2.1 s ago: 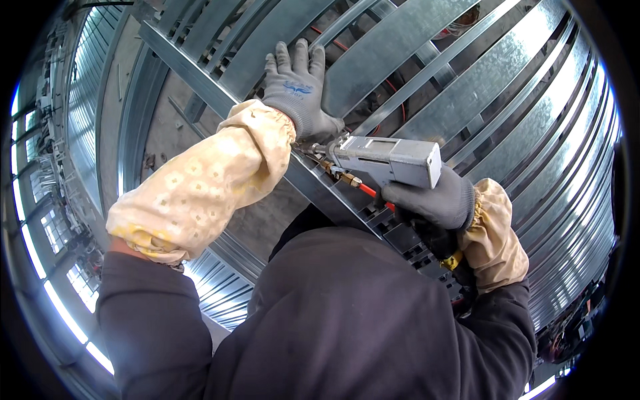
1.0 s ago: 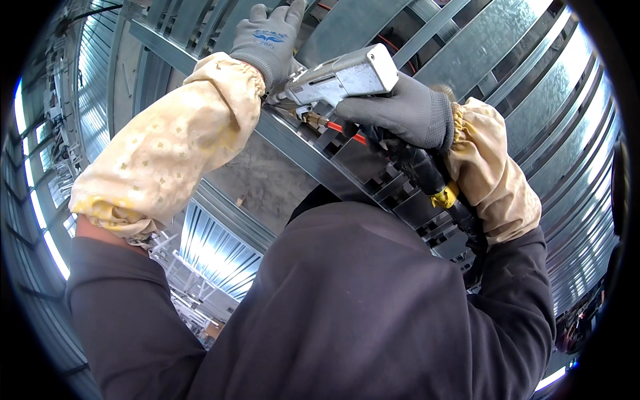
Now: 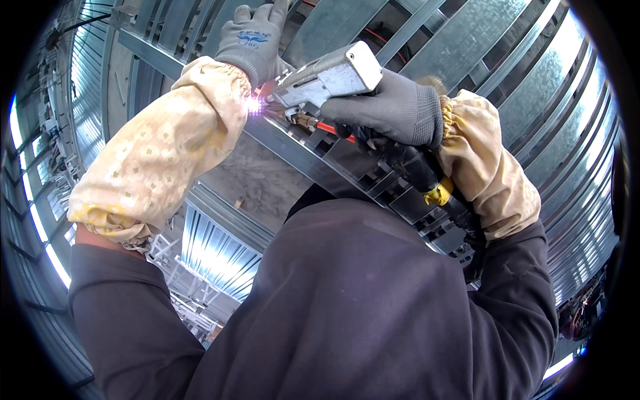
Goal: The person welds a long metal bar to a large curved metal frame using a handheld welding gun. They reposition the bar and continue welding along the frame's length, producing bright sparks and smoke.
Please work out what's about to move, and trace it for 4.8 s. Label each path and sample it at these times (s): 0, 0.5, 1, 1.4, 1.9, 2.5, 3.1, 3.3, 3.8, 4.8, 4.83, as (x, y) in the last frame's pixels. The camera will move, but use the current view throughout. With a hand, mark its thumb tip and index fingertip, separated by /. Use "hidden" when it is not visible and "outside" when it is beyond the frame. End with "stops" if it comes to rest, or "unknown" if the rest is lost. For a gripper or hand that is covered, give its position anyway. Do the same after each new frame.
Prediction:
silver handheld welding gun: (330, 81) (333, 84) (337, 89) (340, 93) (345, 96) (351, 101) (356, 106) (359, 106) (363, 113) (372, 120) (372, 120)
left hand: (273, 58)/outside (279, 64)/outside (290, 67)/outside (291, 72)/outside (279, 67)/outside (295, 79)/outside stops
right hand: (323, 111)/(321, 100) (327, 116)/(327, 106) (330, 118)/(329, 111) (332, 123)/(332, 115) (337, 125)/(340, 124) (342, 131)/(344, 126) (352, 136)/(356, 137) (354, 136)/(360, 142) (359, 142)/(367, 149) (372, 150)/(368, 145) (372, 151)/(369, 146)

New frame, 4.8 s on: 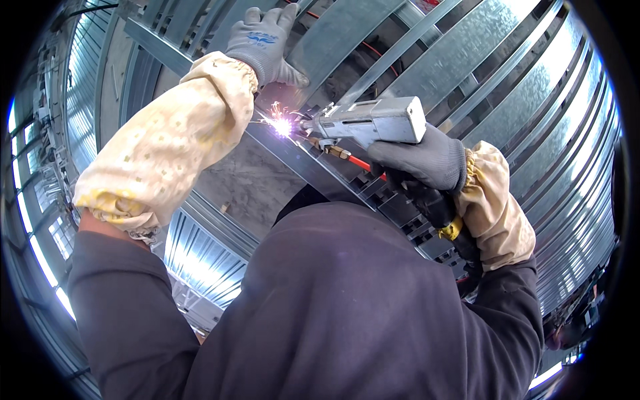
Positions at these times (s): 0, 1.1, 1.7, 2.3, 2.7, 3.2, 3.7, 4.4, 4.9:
silver handheld welding gun: (371, 122) (357, 108) (361, 108) (366, 113) (368, 116) (370, 120) (373, 122) (405, 121) (456, 186)
left hand: (299, 80)/(293, 1) (250, 124)/(259, 119) (251, 124)/(262, 118) (252, 123)/(260, 117) (251, 122)/(263, 117) (249, 122)/(259, 116) (250, 121)/(258, 115) (253, 118)/(261, 111) (333, 98)/(293, 45)
right hand: (371, 150)/(366, 147) (358, 135)/(356, 135) (363, 136)/(359, 138) (366, 141)/(361, 134) (369, 144)/(362, 133) (370, 148)/(363, 135) (373, 151)/(365, 138) (406, 152)/(399, 127) (449, 215)/(440, 183)

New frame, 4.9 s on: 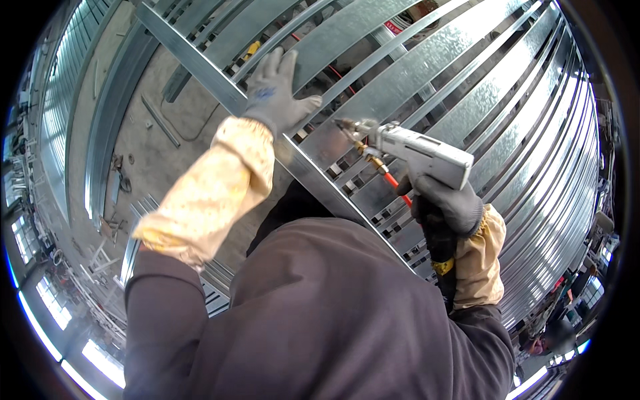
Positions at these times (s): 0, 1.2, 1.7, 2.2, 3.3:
silver handheld welding gun: (422, 155) (365, 125) (366, 122) (367, 125) (395, 145)
left hand: (314, 99)/(287, 50) (321, 96)/(324, 32) stops
right hand: (419, 175)/(408, 158) (368, 145)/(355, 141) (367, 142)/(353, 137) (367, 143)/(354, 138) (399, 163)/(383, 161)

